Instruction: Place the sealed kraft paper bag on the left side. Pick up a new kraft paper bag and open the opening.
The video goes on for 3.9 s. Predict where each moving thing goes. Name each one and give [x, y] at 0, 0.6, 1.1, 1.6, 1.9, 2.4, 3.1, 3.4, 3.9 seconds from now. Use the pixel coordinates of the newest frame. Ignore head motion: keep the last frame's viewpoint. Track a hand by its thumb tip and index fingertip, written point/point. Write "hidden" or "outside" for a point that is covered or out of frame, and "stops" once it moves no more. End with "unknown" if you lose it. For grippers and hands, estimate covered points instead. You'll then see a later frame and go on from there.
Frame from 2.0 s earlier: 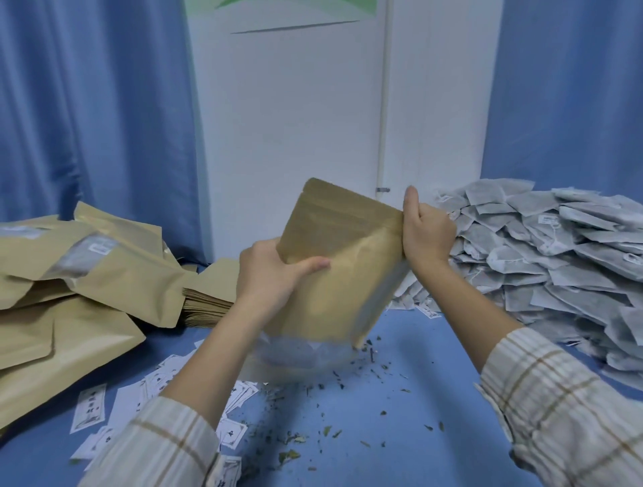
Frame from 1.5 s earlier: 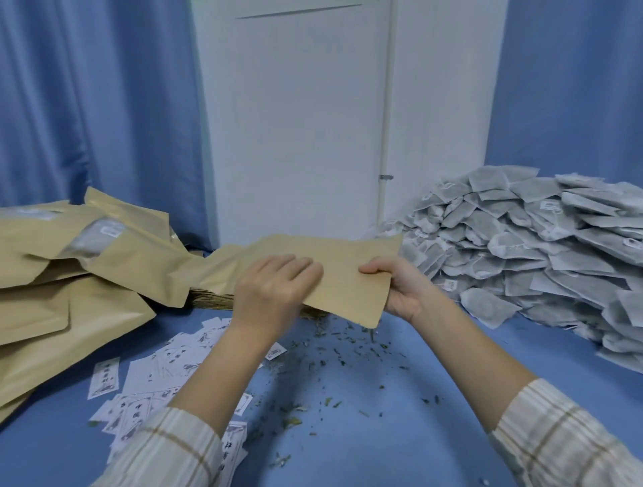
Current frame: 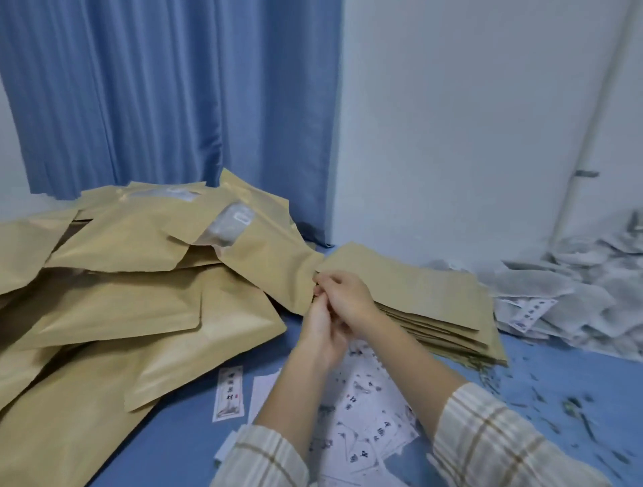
kraft paper bag with window: [407, 285] [417, 287] [495, 217] outside outside outside outside outside outside
right hand: [317, 276]/[309, 289] [419, 324]/[417, 317] [482, 311]/[447, 306] [572, 423]/[563, 424] [573, 459]/[582, 475] [580, 474]/[569, 470] [584, 466]/outside [583, 467]/outside [561, 483]/outside

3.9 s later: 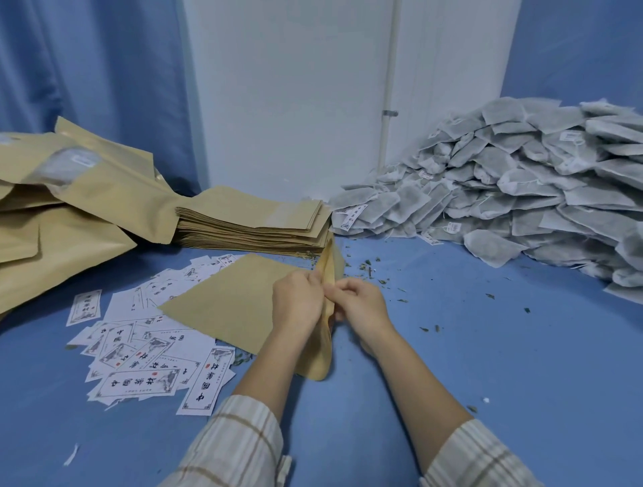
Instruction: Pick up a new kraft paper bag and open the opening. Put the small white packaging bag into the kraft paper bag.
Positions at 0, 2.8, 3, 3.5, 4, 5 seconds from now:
kraft paper bag with window: [253, 306] [296, 290] [331, 291] [384, 258] [384, 257] [371, 247]
small white sachet: [492, 247] [492, 247] [492, 247] [489, 245] [488, 231] hidden
left hand: [313, 264]/[315, 290] [347, 263]/[347, 244] [382, 258]/[381, 255] [421, 234]/[408, 242] [424, 230]/[414, 235] [409, 225]/[399, 224]

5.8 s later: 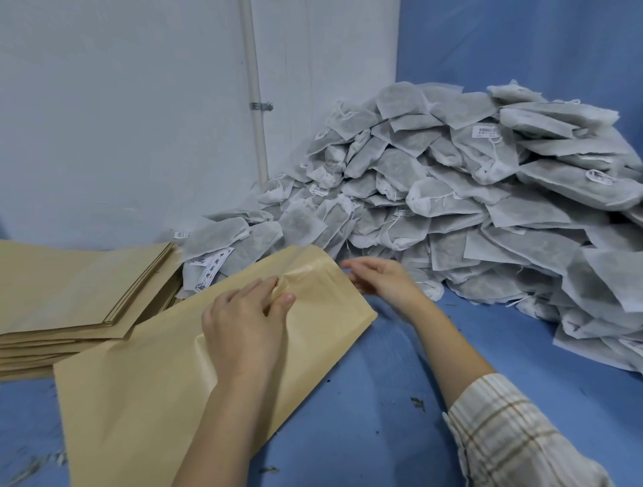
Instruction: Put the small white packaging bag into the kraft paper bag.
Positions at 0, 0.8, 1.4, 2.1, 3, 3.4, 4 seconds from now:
kraft paper bag with window: [206, 362] [210, 366] [239, 365] [239, 364] [254, 353] [274, 342] [123, 354]
small white sachet: [426, 284] [377, 276] hidden hidden hidden hidden hidden
small white sachet: [404, 230] [404, 230] [405, 228] [383, 257] hidden hidden hidden
small white sachet: [299, 226] [299, 226] [299, 226] [299, 226] [299, 226] [299, 226] [284, 225]
left hand: [286, 288]/[273, 275] [289, 290]/[278, 277] [316, 293]/[308, 280] [315, 291]/[305, 276] [327, 280]/[316, 290] [359, 282]/[351, 263] [211, 282]/[204, 276]
right hand: [350, 268]/[338, 266] [380, 259]/[379, 255] [380, 234]/[380, 247] [396, 245]/[409, 232] [357, 268]/[353, 268] unknown

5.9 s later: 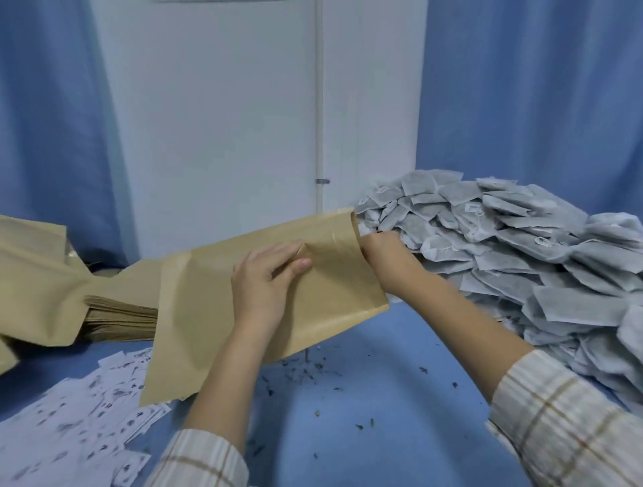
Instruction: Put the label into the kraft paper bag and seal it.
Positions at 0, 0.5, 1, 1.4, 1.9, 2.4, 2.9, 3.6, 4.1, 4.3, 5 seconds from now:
kraft paper bag with window: [261, 306] [47, 375] outside outside [9, 442] [82, 335] [149, 317] [195, 285] [221, 311] [227, 319] [255, 328]
left hand: [307, 259]/[306, 244] [148, 300]/[147, 276] [27, 394]/[18, 400] [52, 392]/[56, 370] [82, 380]/[93, 354] [177, 378]/[168, 296] [138, 245]/[144, 250] [155, 204]/[170, 214] [147, 199]/[169, 211] [157, 219]/[155, 220] [200, 210]/[194, 241]

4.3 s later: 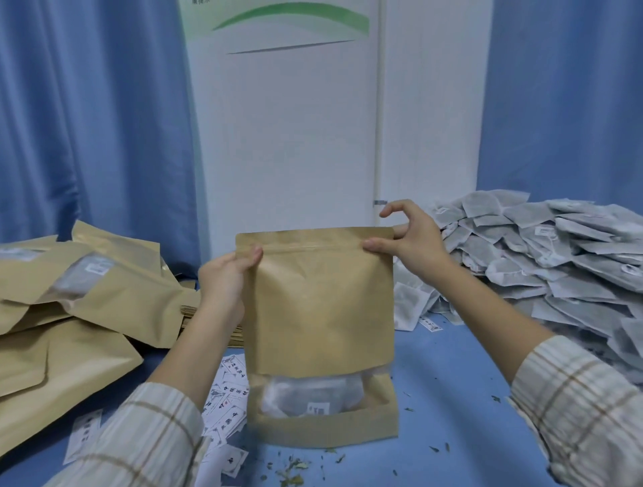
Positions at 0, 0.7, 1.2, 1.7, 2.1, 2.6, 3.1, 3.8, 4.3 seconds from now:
kraft paper bag with window: [320, 336] [344, 346] [347, 348] [344, 360] [337, 350] [339, 350] [347, 356] [322, 344] [276, 339]
left hand: [262, 248]/[258, 248] [300, 241]/[294, 268] [296, 238]/[290, 272] [281, 247]/[281, 276] [290, 250]/[286, 256] [295, 251]/[289, 255] [295, 245]/[287, 264] [311, 288]/[295, 283] [295, 286]/[282, 256]
right hand: [360, 244]/[379, 216] [295, 214]/[327, 243] [290, 214]/[319, 242] [292, 210]/[315, 233] [329, 216]/[358, 247] [341, 216]/[374, 248] [291, 212]/[310, 239] [388, 287]/[419, 308] [343, 356]/[341, 338]

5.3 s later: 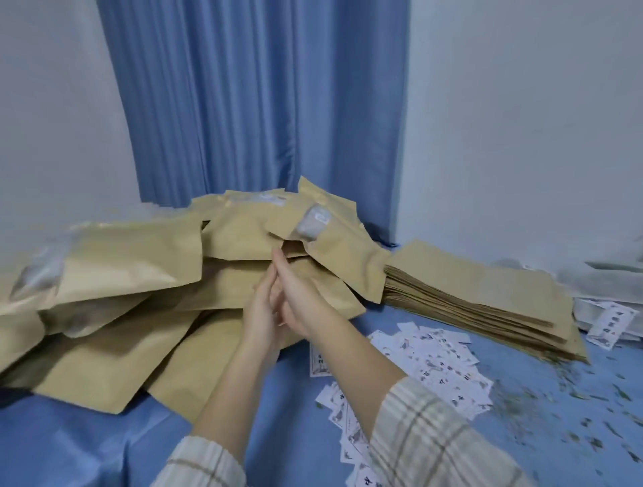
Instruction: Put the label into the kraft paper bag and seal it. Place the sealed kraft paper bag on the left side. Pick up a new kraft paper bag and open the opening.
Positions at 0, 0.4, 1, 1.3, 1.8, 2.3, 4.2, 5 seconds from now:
kraft paper bag with window: [477, 284] [477, 284] [481, 281] [495, 293] [641, 254] [596, 449] [630, 458] outside
left hand: [277, 263]/[297, 275] [411, 296]/[425, 308] [446, 294]/[442, 301] [454, 309]/[457, 305] [476, 286]/[491, 232] outside/[562, 373] outside outside
right hand: [271, 243]/[257, 271] [404, 280]/[400, 289] [460, 310]/[462, 301] [477, 335]/[466, 321] outside/[572, 256] [630, 409]/[630, 410] outside unknown

